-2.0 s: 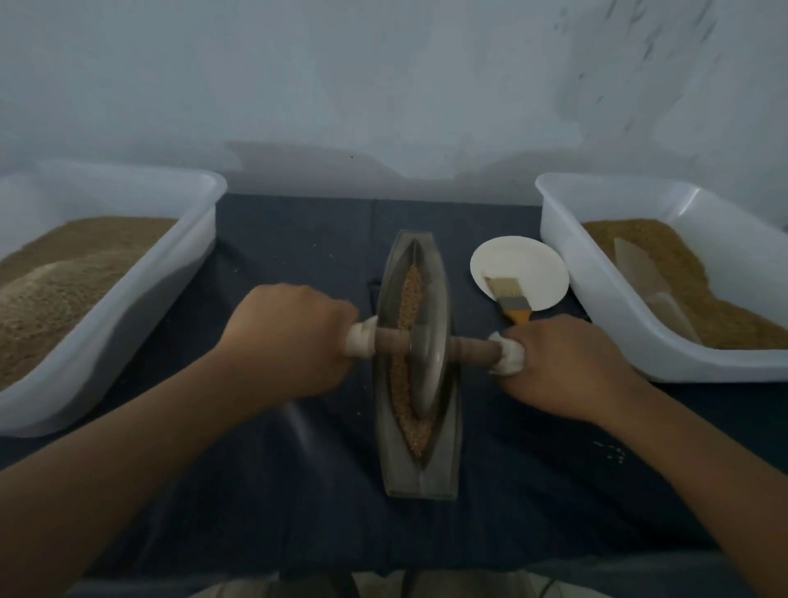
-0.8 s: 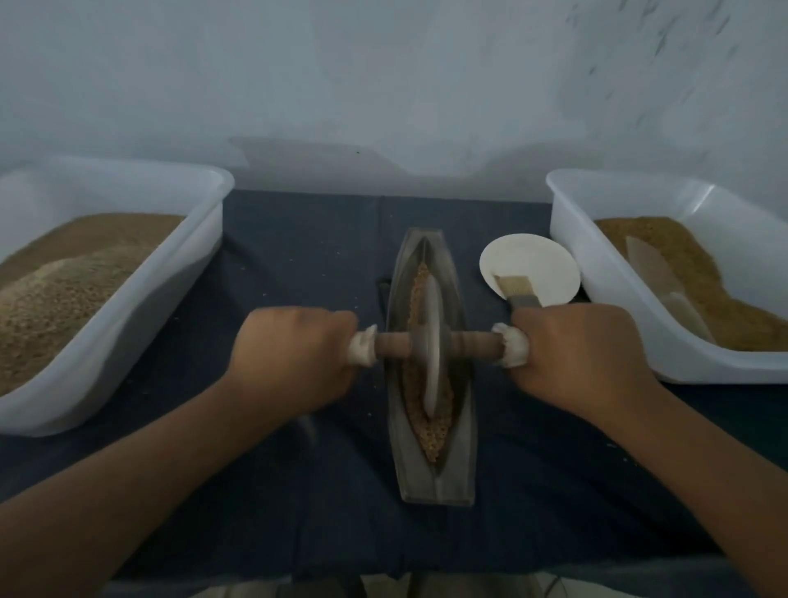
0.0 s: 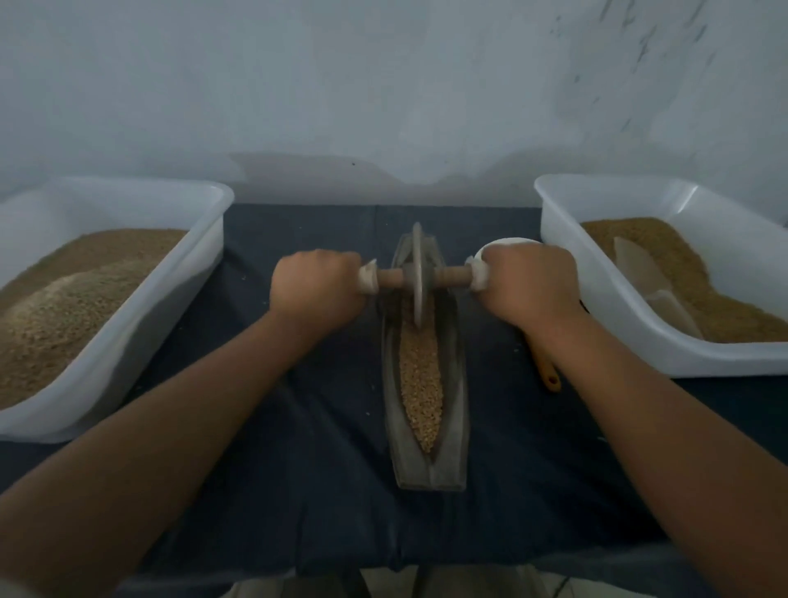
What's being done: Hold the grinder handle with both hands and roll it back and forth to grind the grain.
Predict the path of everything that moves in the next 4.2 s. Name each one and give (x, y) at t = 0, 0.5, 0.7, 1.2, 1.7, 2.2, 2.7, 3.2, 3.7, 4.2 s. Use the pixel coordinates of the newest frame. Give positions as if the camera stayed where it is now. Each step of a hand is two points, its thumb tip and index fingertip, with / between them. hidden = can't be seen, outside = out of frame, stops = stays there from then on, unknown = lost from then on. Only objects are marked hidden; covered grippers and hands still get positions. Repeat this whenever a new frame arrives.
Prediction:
metal grinding wheel with wooden handles: (419, 276) (427, 302) (424, 267) (420, 263) (421, 314) (431, 369) (421, 339) (422, 295) (431, 275) (423, 291)
left hand: (366, 275)/(342, 288) (368, 289)/(340, 301) (369, 265)/(344, 273) (369, 259)/(346, 267) (357, 312)/(329, 328) (332, 379)/(316, 374) (346, 342)/(323, 349) (363, 291)/(335, 308) (369, 270)/(354, 274) (364, 284)/(342, 296)
right hand: (469, 257)/(494, 282) (478, 294)/(503, 316) (469, 264)/(490, 283) (465, 260)/(490, 281) (471, 299)/(500, 319) (496, 376)/(530, 386) (484, 329)/(512, 346) (475, 276)/(501, 299) (472, 274)/(494, 299) (475, 285)/(496, 303)

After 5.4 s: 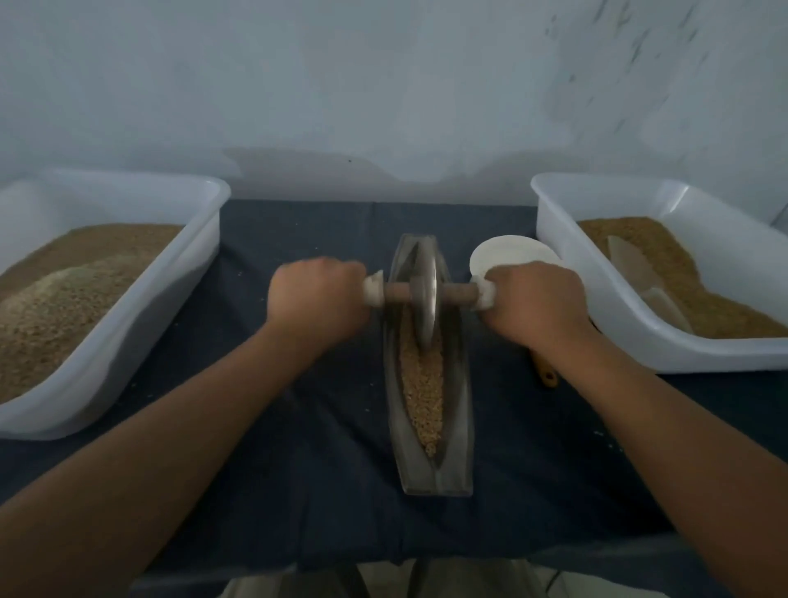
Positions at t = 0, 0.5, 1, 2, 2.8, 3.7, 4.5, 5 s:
metal grinding wheel with wooden handles: (427, 292) (435, 341) (434, 364) (436, 283) (441, 357) (425, 276) (438, 303) (435, 276)
left hand: (362, 293)/(340, 300) (345, 352)/(327, 349) (338, 362)/(321, 369) (369, 278)/(354, 283) (340, 354)/(329, 361) (373, 272)/(351, 284) (367, 303)/(352, 302) (375, 276)/(359, 281)
right hand: (473, 283)/(494, 305) (489, 343)/(520, 356) (500, 367)/(528, 379) (477, 280)/(496, 302) (503, 361)/(532, 371) (480, 266)/(500, 291) (487, 298)/(504, 319) (477, 274)/(494, 293)

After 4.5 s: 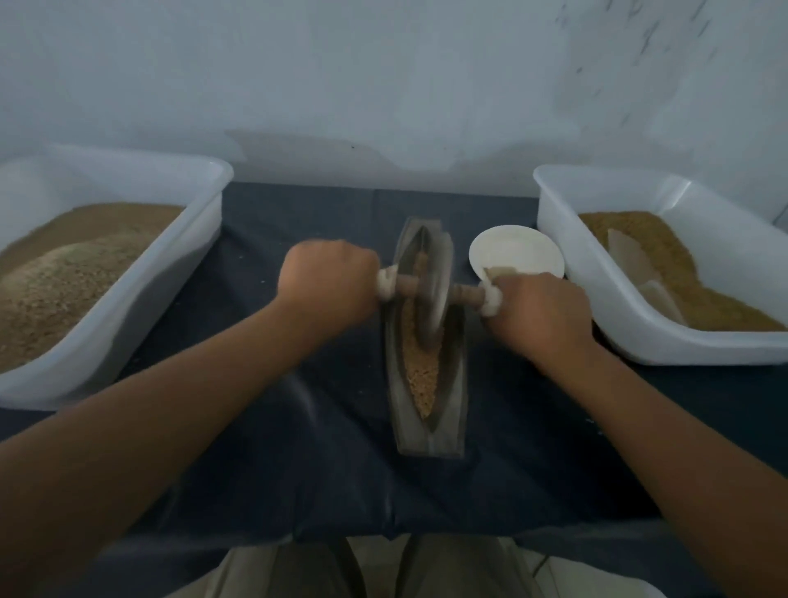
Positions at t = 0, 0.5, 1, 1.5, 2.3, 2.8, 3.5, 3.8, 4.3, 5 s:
metal grinding wheel with wooden handles: (436, 290) (435, 263) (434, 261) (432, 292) (431, 261) (430, 262) (430, 253) (424, 343) (429, 315) (435, 340)
left hand: (367, 288)/(351, 286) (375, 262)/(359, 265) (372, 264)/(353, 263) (365, 290)/(347, 291) (369, 261)/(355, 269) (372, 260)/(354, 265) (376, 252)/(357, 258) (340, 350)/(325, 350) (355, 320)/(344, 314) (342, 354)/(331, 340)
right hand: (484, 287)/(501, 308) (475, 262)/(492, 282) (478, 261)/(492, 282) (480, 285)/(501, 311) (475, 257)/(492, 280) (472, 256)/(492, 279) (472, 247)/(487, 270) (492, 349)/(517, 356) (486, 313)/(509, 331) (489, 351)/(516, 351)

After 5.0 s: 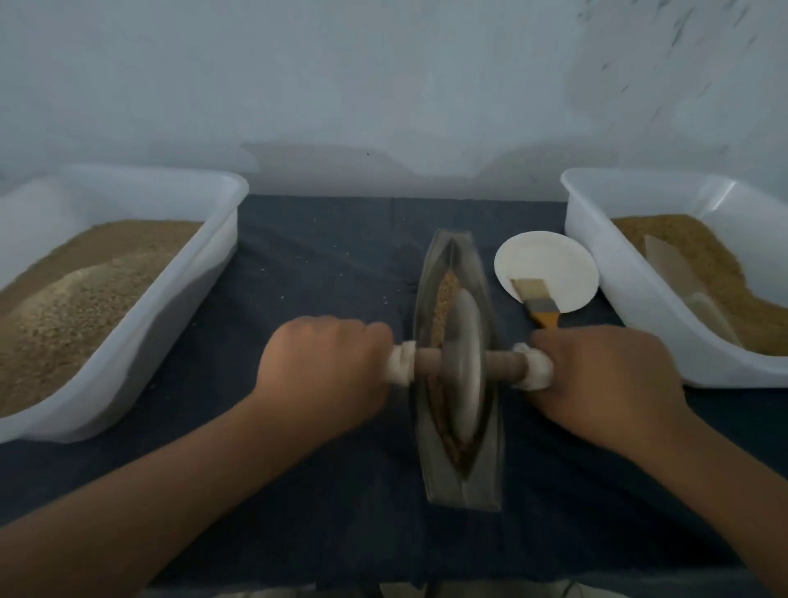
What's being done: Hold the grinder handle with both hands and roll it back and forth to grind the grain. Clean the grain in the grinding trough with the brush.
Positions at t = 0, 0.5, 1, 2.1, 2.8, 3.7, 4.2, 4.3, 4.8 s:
metal grinding wheel with wooden handles: (464, 364) (462, 324) (458, 268) (452, 278) (422, 317) (385, 277) (367, 262) (367, 263) (378, 270)
brush with orange handle: (542, 309) (542, 309) (542, 309) (542, 309) (542, 309) (533, 241) (495, 246) (483, 255) (535, 307)
left hand: (364, 378)/(353, 366) (382, 321)/(369, 322) (400, 268)/(384, 278) (397, 276)/(374, 284) (374, 315)/(349, 352) (358, 331)/(357, 326) (349, 327)/(348, 325) (350, 328)/(349, 323) (357, 328)/(355, 321)
right hand: (522, 373)/(555, 377) (515, 314)/(540, 336) (500, 266)/(518, 286) (501, 270)/(521, 292) (724, 217)/(682, 256) (536, 220)/(521, 243) (490, 223)/(498, 254) (476, 237)/(485, 262) (527, 233)/(525, 288)

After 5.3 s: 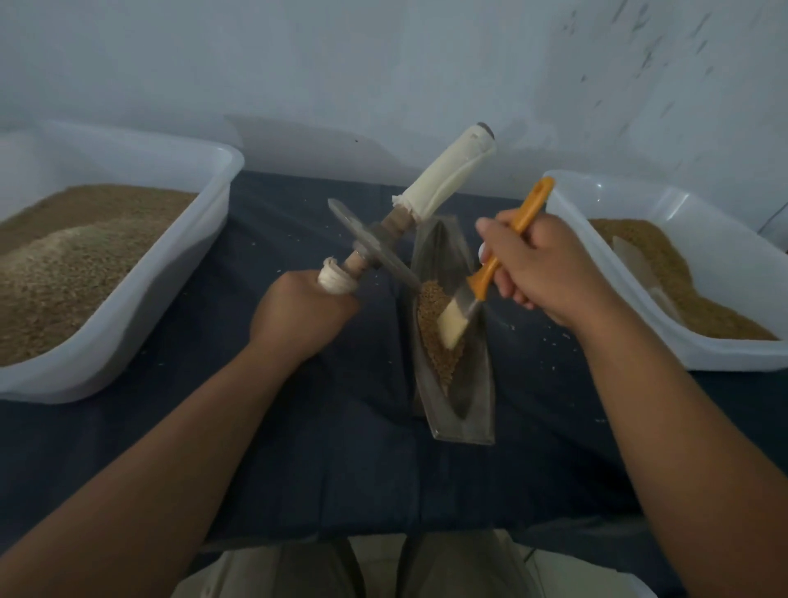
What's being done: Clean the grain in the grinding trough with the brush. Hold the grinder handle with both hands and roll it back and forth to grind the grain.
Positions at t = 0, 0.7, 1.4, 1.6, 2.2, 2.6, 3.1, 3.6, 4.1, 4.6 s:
metal grinding wheel with wooden handles: (374, 244) (380, 249) (382, 252) (389, 258) (442, 304) (448, 282) (442, 307) (449, 320) (451, 302) (445, 275)
brush with orange handle: (492, 266) (497, 284) (590, 267) (554, 317) (567, 336) (578, 354) stops
left hand: (351, 300)/(348, 293) (354, 304)/(350, 298) (354, 303)/(351, 298) (351, 297)/(353, 296) (384, 303)/(358, 320) (387, 277)/(373, 283) (366, 324)/(353, 320) (374, 317)/(354, 315) (381, 294)/(362, 295) (390, 272)/(369, 275)
right hand: (485, 217)/(484, 260) (481, 243)/(487, 284) (577, 259)/(564, 261) (526, 345)/(535, 302) (482, 311)/(474, 255) (487, 292)/(500, 303) (489, 321)/(509, 329) (510, 348)/(528, 352) (510, 339)/(524, 343) (503, 295)/(514, 302)

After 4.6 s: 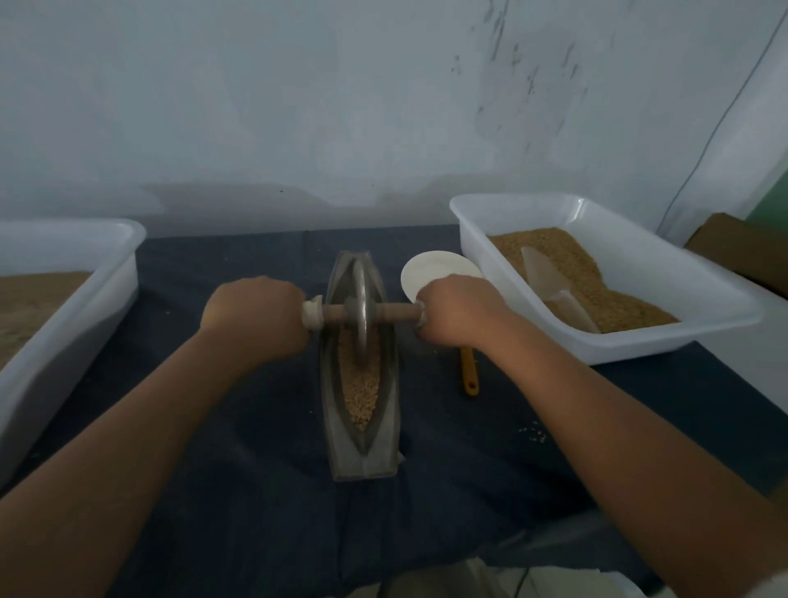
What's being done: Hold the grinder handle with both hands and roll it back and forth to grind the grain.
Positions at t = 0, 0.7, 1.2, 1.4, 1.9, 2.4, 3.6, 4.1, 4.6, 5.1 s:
metal grinding wheel with wooden handles: (361, 313) (369, 352) (358, 316) (358, 345) (362, 355) (363, 335) (353, 337) (353, 295) (346, 288) (352, 315)
left hand: (305, 319)/(283, 326) (297, 356)/(270, 359) (307, 323)/(282, 332) (292, 361)/(268, 365) (289, 370)/(263, 370) (296, 345)/(276, 345) (290, 353)/(266, 359) (305, 309)/(285, 316) (302, 307)/(282, 312) (295, 325)/(273, 330)
right hand: (423, 322)/(433, 327) (433, 374)/(451, 377) (422, 322)/(432, 328) (430, 356)/(444, 358) (432, 376)/(451, 373) (423, 354)/(440, 357) (416, 345)/(428, 351) (407, 295)/(416, 303) (402, 291)/(412, 295) (405, 319)/(416, 327)

